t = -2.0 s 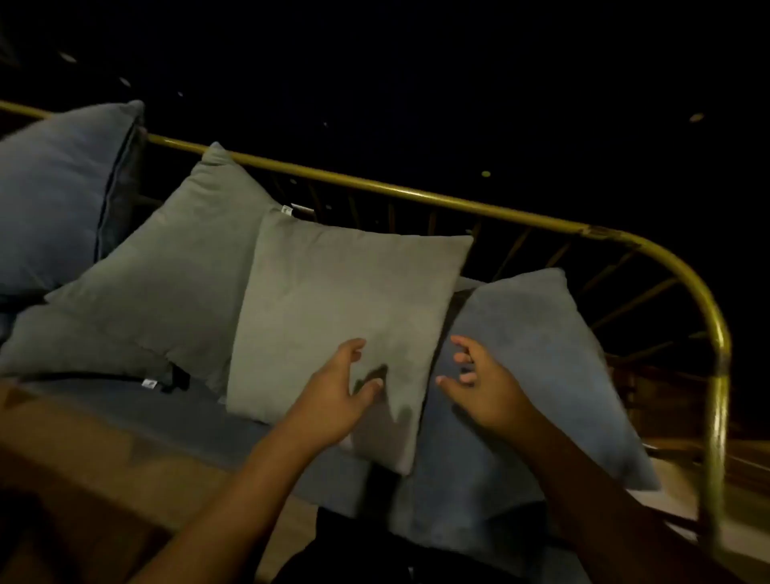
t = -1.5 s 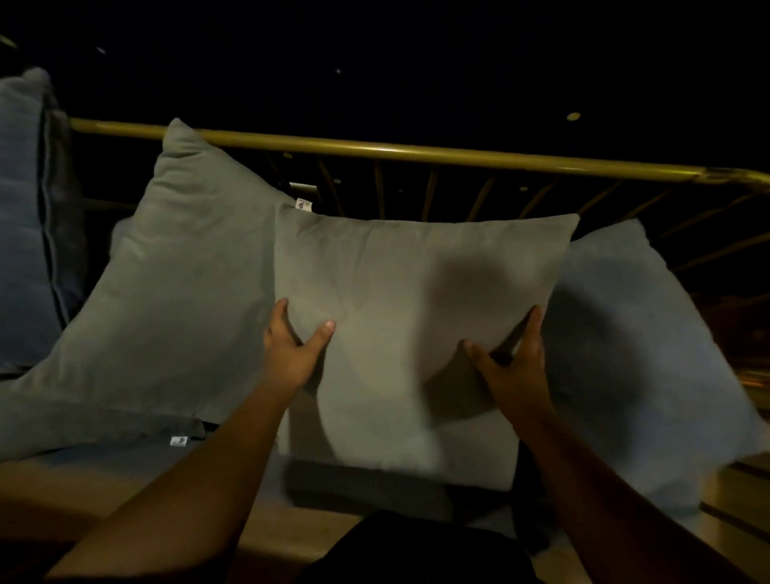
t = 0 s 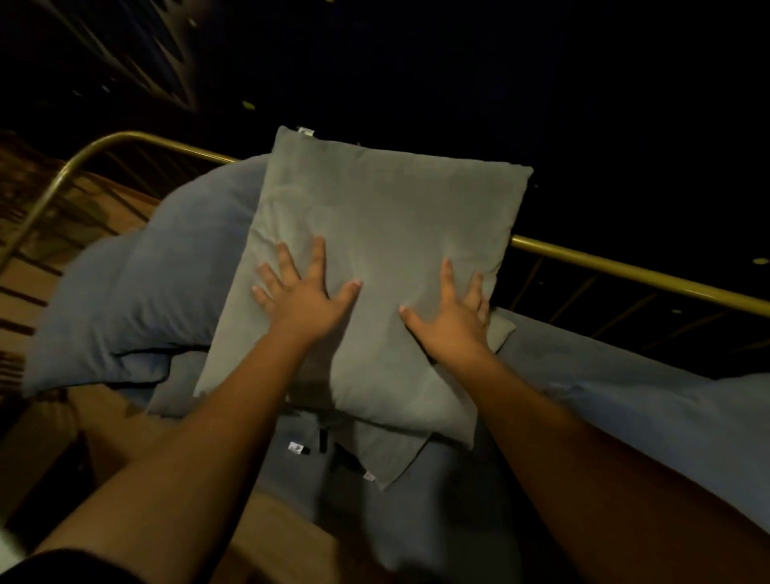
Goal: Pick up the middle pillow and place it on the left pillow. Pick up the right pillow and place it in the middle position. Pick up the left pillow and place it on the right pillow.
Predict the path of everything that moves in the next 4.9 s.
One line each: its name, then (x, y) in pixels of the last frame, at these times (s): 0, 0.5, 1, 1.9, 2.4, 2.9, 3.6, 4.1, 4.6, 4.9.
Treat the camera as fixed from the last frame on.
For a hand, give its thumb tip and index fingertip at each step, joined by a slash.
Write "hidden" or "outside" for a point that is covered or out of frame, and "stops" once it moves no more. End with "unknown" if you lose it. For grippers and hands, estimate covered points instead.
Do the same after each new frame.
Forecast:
grey-green pillow: (373, 283) (485, 428) (485, 428) (485, 428) (485, 428) (485, 428) (485, 428) (375, 286) (391, 280) (537, 295)
blue pillow: (686, 434) (686, 434) (686, 434) (723, 511) outside outside outside stops
left hand: (353, 277)/(314, 235) (399, 304)/(383, 258) (626, 448)/(583, 403) (645, 484)/(591, 483) (746, 571)/(663, 522) outside/(690, 564) (507, 387)/(495, 364) (310, 251)/(274, 231) (286, 237)/(282, 235) (426, 295)/(404, 263)
right hand: (402, 304)/(453, 255) (500, 366)/(519, 332) (722, 504)/(734, 481) outside outside outside (559, 421)/(570, 396) (430, 262)/(476, 245) (479, 256)/(514, 235) (690, 291)/(747, 276)

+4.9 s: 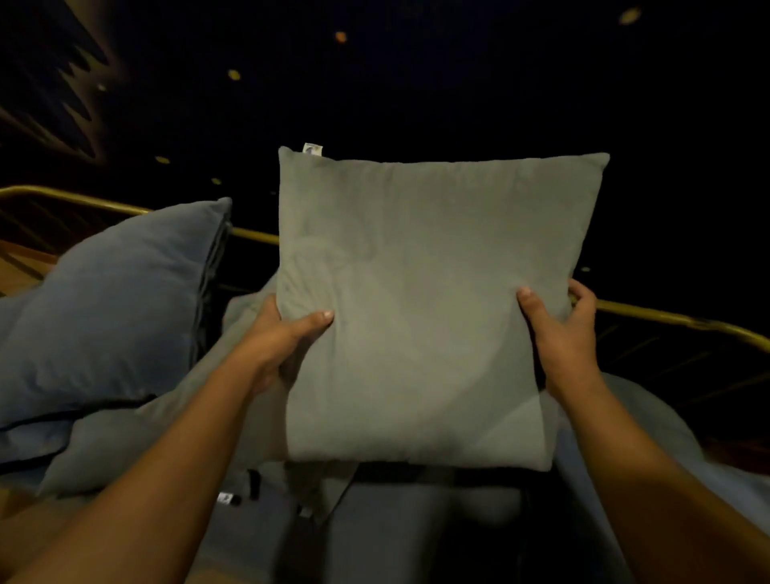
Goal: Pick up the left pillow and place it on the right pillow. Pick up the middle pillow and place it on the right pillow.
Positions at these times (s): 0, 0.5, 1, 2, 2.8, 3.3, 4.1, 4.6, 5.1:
grey-green pillow: (427, 307) (680, 307) (674, 363) (547, 382) stops
grey-green pillow: (247, 385) (247, 385) (247, 385) (247, 385) (262, 302) (291, 319) (311, 319) (471, 385) outside
left hand: (333, 314)/(315, 291) (603, 333)/(566, 294) (633, 372)/(588, 335) (403, 414)/(403, 397) (283, 327)/(266, 312) (281, 326)/(259, 311) (276, 318)/(258, 301) (386, 359)/(368, 325) (705, 514)/(649, 430)
right hand: (519, 290)/(558, 277) outside outside (455, 429)/(464, 406) (338, 381)/(361, 374) (372, 367)/(383, 381) (366, 367)/(409, 367) (544, 421)/(631, 413) outside

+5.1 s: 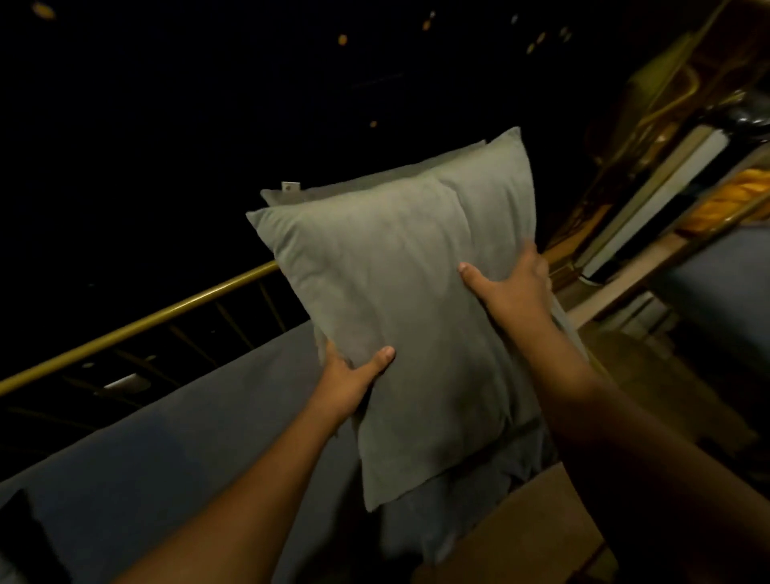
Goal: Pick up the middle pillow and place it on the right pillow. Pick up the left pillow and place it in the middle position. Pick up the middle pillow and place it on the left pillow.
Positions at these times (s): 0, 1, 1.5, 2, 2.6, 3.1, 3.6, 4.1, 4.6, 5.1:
grey-green pillow: (415, 313) (311, 412) (311, 412) (311, 412) (311, 412) (311, 412) (311, 412) (311, 412) hidden hidden
blue pillow: outside outside outside outside outside outside (110, 575) (137, 570) (114, 560) (114, 560)
left hand: (395, 350)/(355, 321) outside outside outside outside outside outside outside outside outside
right hand: (460, 266)/(525, 237) (22, 552)/(28, 528) outside outside outside outside/(46, 478) (166, 541)/(219, 466) (172, 565)/(252, 481) outside/(71, 532) outside

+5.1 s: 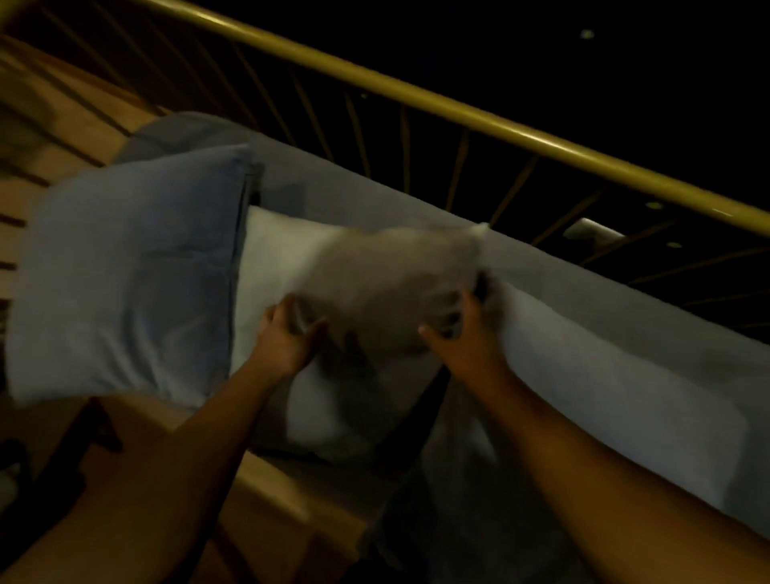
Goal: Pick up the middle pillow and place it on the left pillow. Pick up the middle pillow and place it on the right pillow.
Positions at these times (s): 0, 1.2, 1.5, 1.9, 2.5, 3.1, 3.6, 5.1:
blue pillow: (577, 434) (577, 434) (577, 434) (577, 434) (577, 434) (577, 434) (577, 434) (510, 462)
grey-green pillow: (355, 325) (297, 257) (220, 188) outside (56, 187) (142, 174) (252, 214) (252, 214)
left hand: (331, 318)/(298, 310) (220, 235)/(199, 246) (116, 181)/(82, 177) outside (191, 204)/(113, 140) (297, 221)/(279, 191) (523, 410)/(484, 349) (563, 458)/(543, 390)
right hand: (412, 328)/(453, 291) (373, 228)/(465, 183) (284, 115)/(430, 17) outside (199, 157)/(224, 114) (429, 275)/(454, 244) (615, 447)/(677, 434) (630, 526)/(627, 496)

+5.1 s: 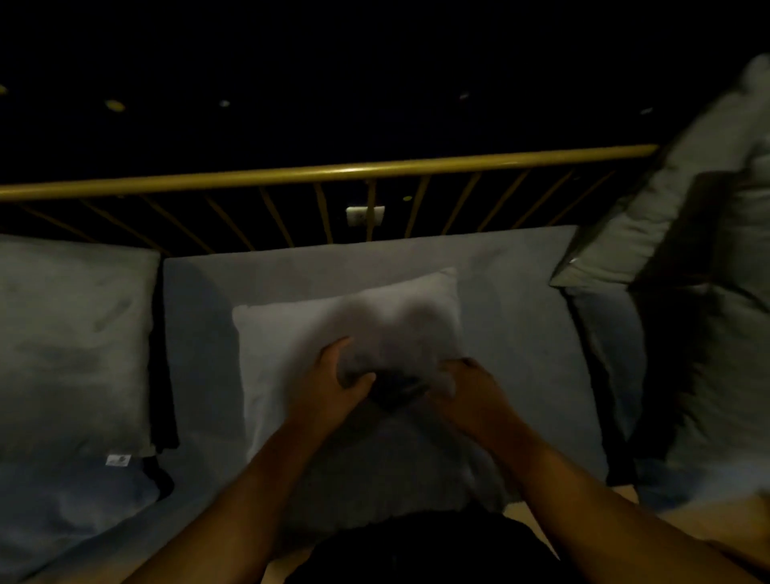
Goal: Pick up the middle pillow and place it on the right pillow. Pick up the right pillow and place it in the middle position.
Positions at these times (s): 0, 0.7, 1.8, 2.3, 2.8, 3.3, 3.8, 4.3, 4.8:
grey-green pillow: (722, 349) (722, 349) (726, 286) (634, 247) (394, 142) (333, 153) (349, 194) (345, 195) (361, 197)
left hand: (370, 375)/(345, 339) outside/(751, 297) outside/(714, 280) (683, 282)/(614, 227) (358, 212)/(257, 150) (263, 225)/(223, 196) (273, 250)/(237, 222) (263, 189)/(180, 119) (249, 293)/(210, 231)
right hand: (425, 391)/(429, 374) outside outside outside (493, 223)/(550, 179) (378, 207)/(431, 174) (374, 245)/(426, 212) (387, 182)/(418, 111) (344, 260)/(352, 216)

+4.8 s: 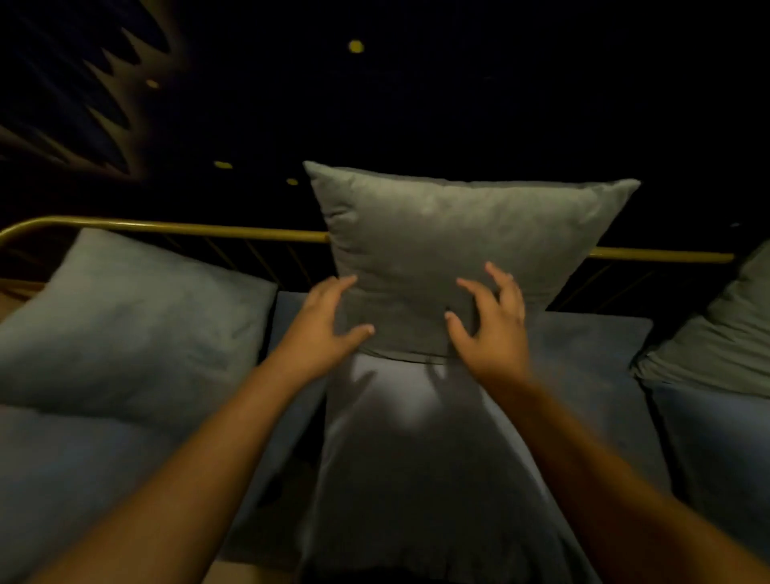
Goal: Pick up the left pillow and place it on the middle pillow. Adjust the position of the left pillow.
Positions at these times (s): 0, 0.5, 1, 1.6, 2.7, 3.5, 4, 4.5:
grey-green pillow: (138, 331) (138, 331) (153, 342) (145, 345) (381, 355) (435, 355) (435, 355) hidden
left hand: (375, 327)/(352, 278) (125, 400)/(130, 372) (75, 301)/(57, 286) (16, 309)/(11, 321) (248, 374)/(235, 321) (314, 388)/(297, 340) (115, 394)/(118, 362) (20, 422)/outside
right hand: (449, 314)/(460, 282) (207, 378)/(227, 356) (181, 325)/(211, 326) (174, 311)/(206, 311) (486, 409)/(537, 420) (404, 407)/(432, 383) (176, 385)/(194, 364) (134, 386)/(157, 369)

